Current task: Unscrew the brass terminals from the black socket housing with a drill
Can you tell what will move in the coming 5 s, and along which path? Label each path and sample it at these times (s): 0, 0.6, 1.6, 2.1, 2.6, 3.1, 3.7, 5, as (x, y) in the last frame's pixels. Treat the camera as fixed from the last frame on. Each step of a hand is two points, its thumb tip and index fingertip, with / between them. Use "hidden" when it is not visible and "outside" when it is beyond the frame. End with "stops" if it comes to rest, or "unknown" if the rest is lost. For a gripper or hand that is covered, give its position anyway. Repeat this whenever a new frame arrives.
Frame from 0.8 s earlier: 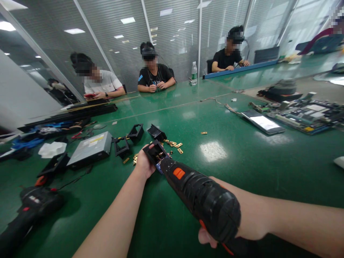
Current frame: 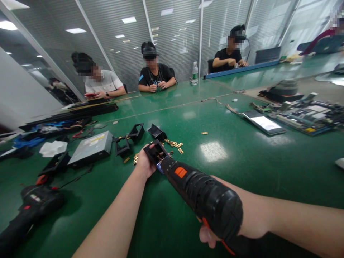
right hand: (209, 253)/(187, 206) outside/(199, 225) (206, 257)/(193, 227) (208, 245)/(205, 230) (206, 244)/(207, 227) (208, 243)/(210, 230) (206, 241)/(210, 229) (210, 246)/(183, 206)

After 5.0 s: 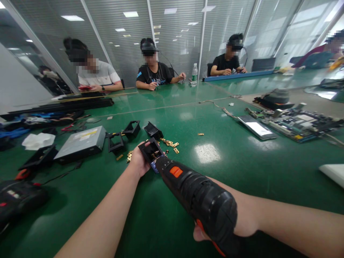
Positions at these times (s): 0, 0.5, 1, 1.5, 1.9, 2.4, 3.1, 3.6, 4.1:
right hand: (201, 248)/(175, 206) outside/(191, 230) outside/(187, 222) (201, 257)/(177, 213) (199, 250)/(190, 227) (198, 249)/(196, 228) (199, 253)/(179, 217) (200, 252)/(179, 218) (197, 248)/(185, 224)

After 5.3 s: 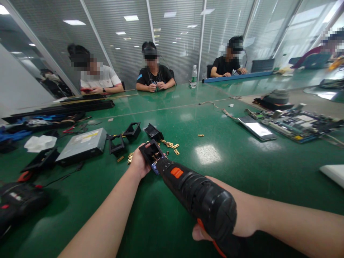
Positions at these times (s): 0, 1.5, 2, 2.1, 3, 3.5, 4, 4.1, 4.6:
black and orange cordless drill: (195, 196) (193, 195) (199, 187) (199, 186) (197, 184) (196, 183) (194, 183) (194, 184) (191, 194)
left hand: (149, 144)/(157, 146) (150, 144)/(157, 146) (153, 145)/(152, 143) (153, 144)/(150, 142) (142, 139)/(153, 141) (148, 141)/(154, 142) (148, 140)/(153, 142) (148, 140)/(153, 142) (149, 141)/(158, 142)
right hand: (198, 244)/(202, 225) (198, 241)/(202, 225) (198, 232)/(189, 215) (201, 230)/(186, 209) (197, 218)/(200, 205) (201, 214)/(207, 205) (201, 219)/(202, 202) (200, 219)/(197, 202) (203, 223)/(193, 205)

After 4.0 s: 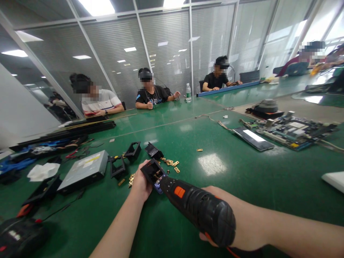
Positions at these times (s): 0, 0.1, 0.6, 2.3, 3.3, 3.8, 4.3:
black and orange cordless drill: (196, 207) (196, 208) (193, 220) (196, 206) hidden hidden (196, 208)
right hand: (206, 249)/(205, 229) (205, 250)/(201, 229) (208, 254)/(197, 233) outside/(194, 229) unknown

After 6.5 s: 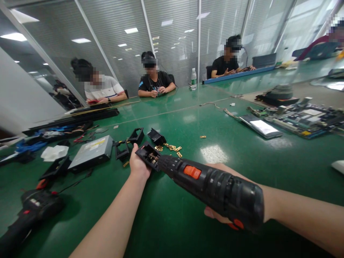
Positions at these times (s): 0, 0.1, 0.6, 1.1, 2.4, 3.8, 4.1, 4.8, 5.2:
black and orange cordless drill: (212, 186) (207, 188) (206, 182) (203, 176) (203, 181) (206, 181) stops
black socket housing with brass terminals: (149, 156) (149, 156) (150, 156) (153, 157) (154, 157) (153, 156) (153, 156) (153, 156) (156, 158)
left hand: (137, 143)/(147, 146) (137, 144)/(147, 147) (138, 143)/(149, 146) (142, 142)/(151, 146) (143, 143)/(152, 147) (144, 143)/(153, 148) (143, 143)/(153, 147) (143, 143)/(153, 147) (146, 143)/(158, 147)
right hand: (214, 218)/(202, 197) (214, 218)/(205, 199) (207, 210)/(200, 200) (207, 218)/(189, 195) (205, 216)/(194, 199) (208, 216)/(202, 203) (210, 216)/(208, 205) (207, 216)/(203, 202) (209, 217)/(210, 201)

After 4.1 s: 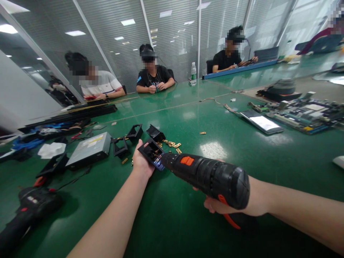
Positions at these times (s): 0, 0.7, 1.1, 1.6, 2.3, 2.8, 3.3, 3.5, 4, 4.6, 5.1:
black and orange cordless drill: (206, 176) (206, 177) (207, 177) (210, 172) (207, 172) (209, 171) (211, 169) (212, 171) (211, 172) (209, 170) (207, 170)
right hand: (210, 213)/(208, 202) (207, 213)/(203, 199) (209, 214)/(210, 198) (208, 208)/(200, 198) (210, 208)/(197, 193) (212, 207)/(198, 194) (210, 207)/(198, 193) (211, 207)/(199, 193) (212, 208)/(199, 196) (210, 207)/(200, 195) (209, 207)/(194, 188)

